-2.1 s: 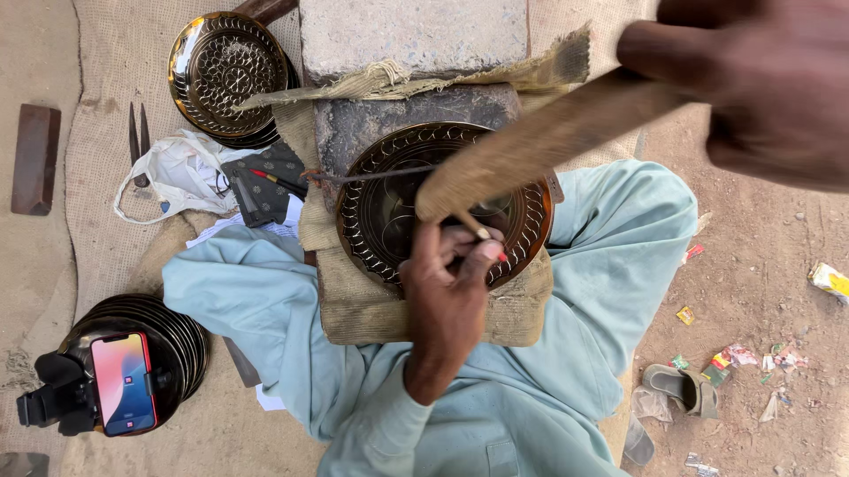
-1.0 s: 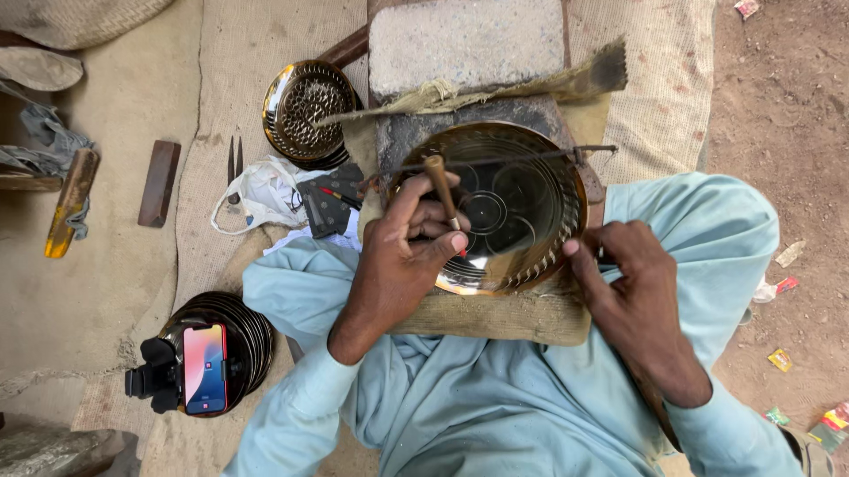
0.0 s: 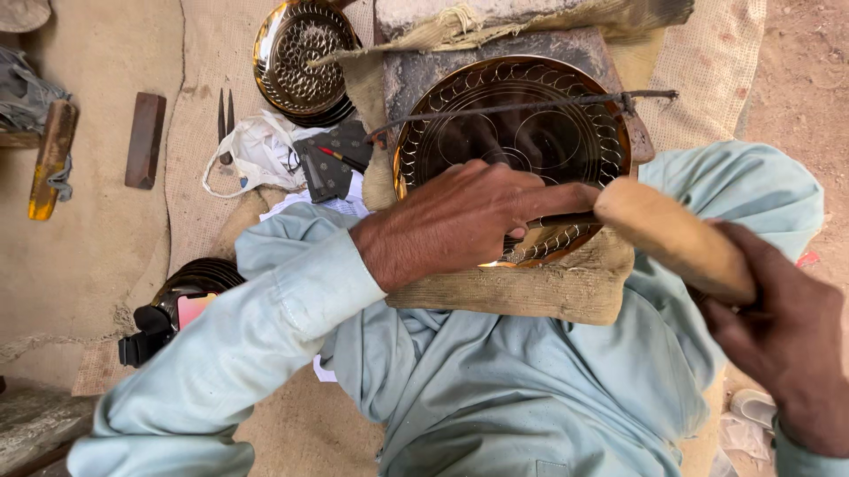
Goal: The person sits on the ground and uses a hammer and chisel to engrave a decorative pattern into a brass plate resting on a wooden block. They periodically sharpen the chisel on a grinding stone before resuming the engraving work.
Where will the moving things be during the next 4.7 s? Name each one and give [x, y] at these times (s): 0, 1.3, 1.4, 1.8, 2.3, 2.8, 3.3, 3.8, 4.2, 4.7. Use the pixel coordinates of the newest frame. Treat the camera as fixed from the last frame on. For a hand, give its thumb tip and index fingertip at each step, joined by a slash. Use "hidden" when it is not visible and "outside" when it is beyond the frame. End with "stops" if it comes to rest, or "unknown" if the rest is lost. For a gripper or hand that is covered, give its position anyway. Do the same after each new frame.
wooden mallet stick: [690, 249] [454, 92] [448, 92] [447, 49] [440, 112] [468, 96] [657, 163] [812, 242] [743, 109] [637, 130]
small wooden-handled chisel: [557, 219] [442, 177] [444, 173] [458, 168] [450, 182] [478, 172] [553, 178] [578, 191] [556, 161] [529, 166]
left hand: [536, 228]/[606, 193] [477, 192]/[425, 163] [478, 191]/[430, 153] [487, 200]/[449, 147] [491, 194]/[437, 166] [508, 197]/[463, 145] [529, 198]/[563, 125] [517, 201]/[608, 161] [508, 194]/[573, 120] [516, 199]/[533, 126]
right hand: [689, 275]/[723, 228] [598, 59]/[508, 19] [593, 70]/[516, 22] [588, 85]/[537, 20] [596, 98]/[524, 32] [651, 107]/[600, 69] [710, 218]/[725, 141] [715, 263]/[758, 246] [730, 198]/[756, 147] [727, 181]/[749, 104]

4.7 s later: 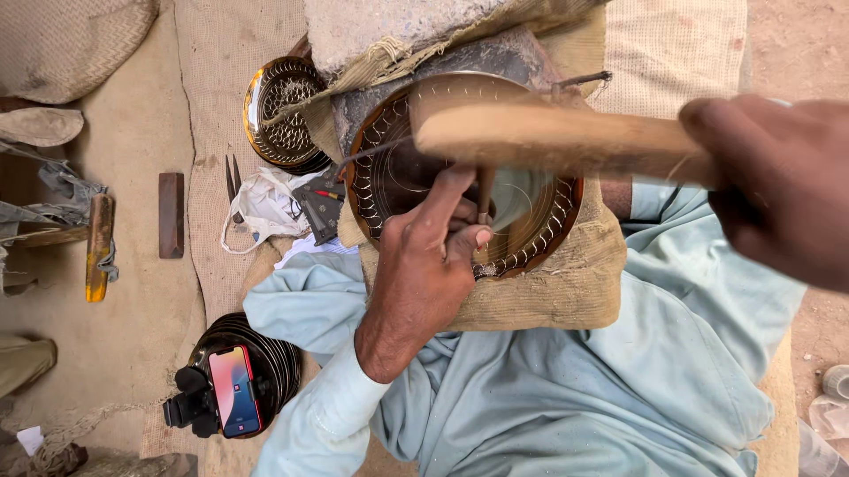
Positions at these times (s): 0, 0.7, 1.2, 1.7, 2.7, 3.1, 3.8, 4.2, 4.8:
wooden mallet stick: [584, 142] [782, 191] [520, 124] [443, 163] [702, 130] [768, 113] [475, 136] [655, 54] [680, 214]
small wooden-handled chisel: [484, 199] [538, 215] [457, 203] [433, 224] [512, 192] [520, 183] [425, 207] [445, 181] [539, 213]
left hand: [482, 231]/[476, 163] [488, 233]/[545, 188] [456, 225]/[446, 158] [452, 223]/[413, 207] [472, 205]/[522, 152] [472, 209]/[521, 152] [450, 212]/[411, 185] [464, 204]/[435, 151] [484, 220]/[556, 180]
right hand: [687, 172]/[682, 96] [699, 219]/[726, 186] [644, 119]/[627, 40] [587, 110]/[503, 72] [713, 200]/[751, 153] [694, 187]/[727, 163] [632, 106]/[581, 73] [651, 125]/[659, 80] [696, 251]/[732, 230]

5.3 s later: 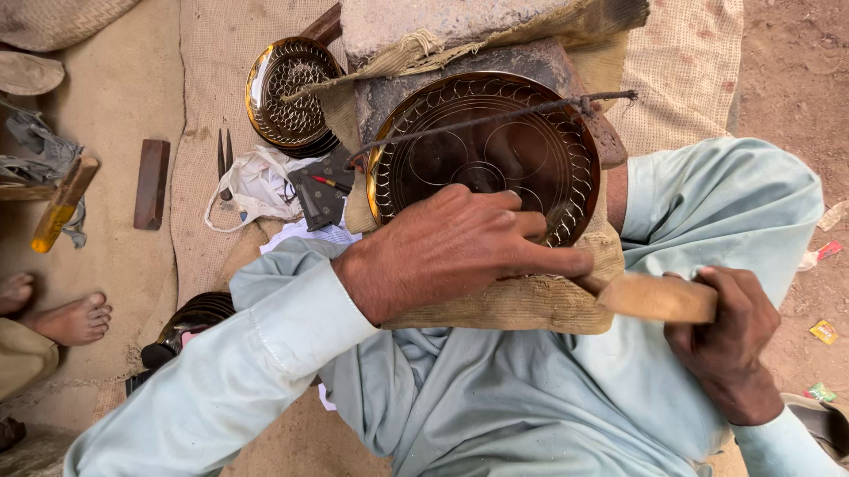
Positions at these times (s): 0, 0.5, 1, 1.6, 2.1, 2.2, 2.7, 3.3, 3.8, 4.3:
wooden mallet stick: [667, 299] [818, 189] [570, 119] [491, 135] [545, 90] [581, 130] [674, 238] [695, 180] [567, 120] [499, 147]
small wooden-handled chisel: [581, 280] [539, 196] [476, 193] [461, 200] [474, 176] [487, 191] [548, 211] [508, 187] [482, 194] [454, 213]
left hand: [523, 242]/[595, 258] [489, 209]/[559, 156] [481, 212]/[466, 147] [479, 212]/[449, 183] [492, 207]/[466, 144] [493, 207]/[478, 139] [515, 229]/[588, 176] [494, 223]/[516, 149] [488, 217]/[471, 152] [478, 221]/[426, 179]
right hand: [678, 284]/[722, 275] [718, 228]/[768, 184] [714, 126]/[687, 37] [648, 122]/[622, 56] [689, 146]/[688, 74] [704, 157]/[706, 92] [689, 270]/[726, 244] [689, 236]/[739, 202] [699, 128]/[673, 64] [666, 122]/[595, 56]

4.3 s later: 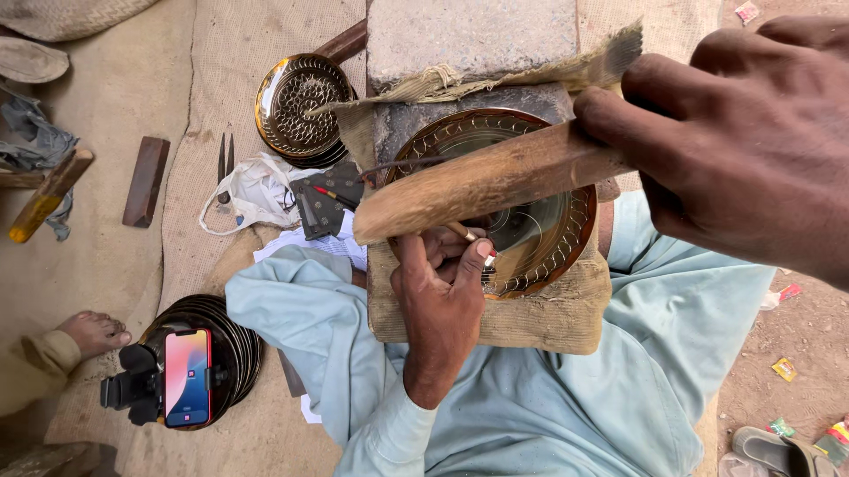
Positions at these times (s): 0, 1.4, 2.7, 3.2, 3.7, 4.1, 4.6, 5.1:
wooden mallet stick: [511, 175] [676, 299] [564, 163] [498, 154] [434, 146] [500, 163] [645, 127] [691, 287]
small wooden-handled chisel: [463, 232] [576, 268] [479, 228] [459, 228] [449, 228] [473, 227] [509, 209] [566, 251]
left hand: [485, 241]/[439, 198] [530, 265]/[613, 249] [488, 249]/[477, 187] [487, 244]/[450, 211] [487, 238]/[437, 211] [493, 246]/[455, 198] [507, 243]/[509, 177] [523, 267]/[599, 224]
right hand: [658, 166]/[602, 105] [668, 312]/[711, 288] [656, 175]/[644, 109] [632, 146]/[581, 98] [597, 139]/[561, 81] [649, 149]/[595, 87] [714, 212]/[708, 153] [692, 322]/[735, 295]

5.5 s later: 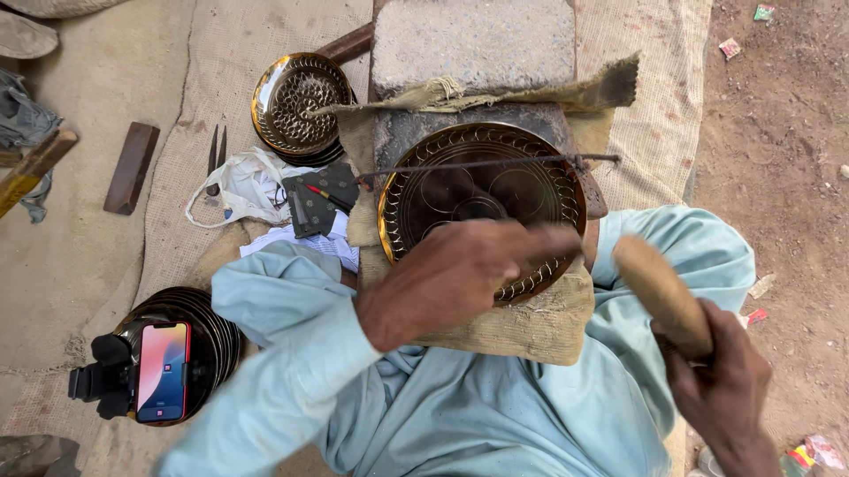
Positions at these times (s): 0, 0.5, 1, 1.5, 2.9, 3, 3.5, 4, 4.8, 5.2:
wooden mallet stick: [667, 301] [642, 106] [484, 146] [492, 128] [705, 97] [606, 151] [533, 150] [692, 259] [701, 272] [673, 215]
small wooden-handled chisel: [541, 257] [485, 217] [456, 228] [465, 222] [518, 195] [493, 210] [468, 215] [580, 243] [587, 263] [543, 220]
left hand: [510, 260]/[585, 231] [499, 249]/[479, 190] [491, 244]/[452, 218] [497, 243]/[456, 204] [519, 222]/[524, 171] [507, 218]/[492, 184] [494, 222]/[463, 195] [521, 232]/[603, 226] [513, 235]/[609, 248] [510, 232]/[566, 194]
right hand: [659, 327]/[697, 305] [677, 178]/[680, 107] [627, 111]/[580, 65] [675, 115]/[618, 74] [742, 172]/[758, 117] [753, 147]/[721, 88] [700, 138]/[641, 76] [709, 264]/[744, 246] [683, 264]/[716, 265] [699, 231]/[742, 190]

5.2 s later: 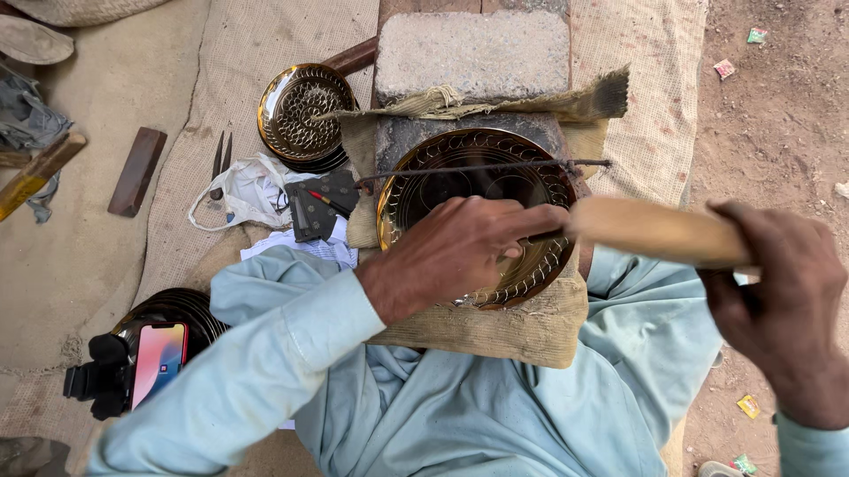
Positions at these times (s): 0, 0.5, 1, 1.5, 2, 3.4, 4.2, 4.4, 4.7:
wooden mallet stick: [670, 236] [509, 107] [492, 156] [534, 165] [673, 212] [708, 353] [650, 110] [530, 83] [522, 170]
small wooden-handled chisel: [544, 235] [466, 207] [471, 214] [488, 216] [554, 229] [596, 286] [520, 196] [490, 195] [480, 223]
left hand: [511, 245]/[566, 210] [487, 231]/[466, 188] [491, 233]/[457, 189] [500, 235]/[480, 183] [516, 242]/[568, 190] [537, 250]/[626, 271] [502, 229]/[515, 165] [503, 227]/[483, 169] [497, 229]/[468, 201]
right hand: [695, 252]/[736, 213] [649, 154]/[621, 80] [630, 157]/[612, 98] [665, 173]/[660, 127] [682, 254]/[724, 234] [664, 326]/[704, 327] [705, 185]/[691, 132] [650, 151]/[615, 79] [645, 164]/[587, 96]

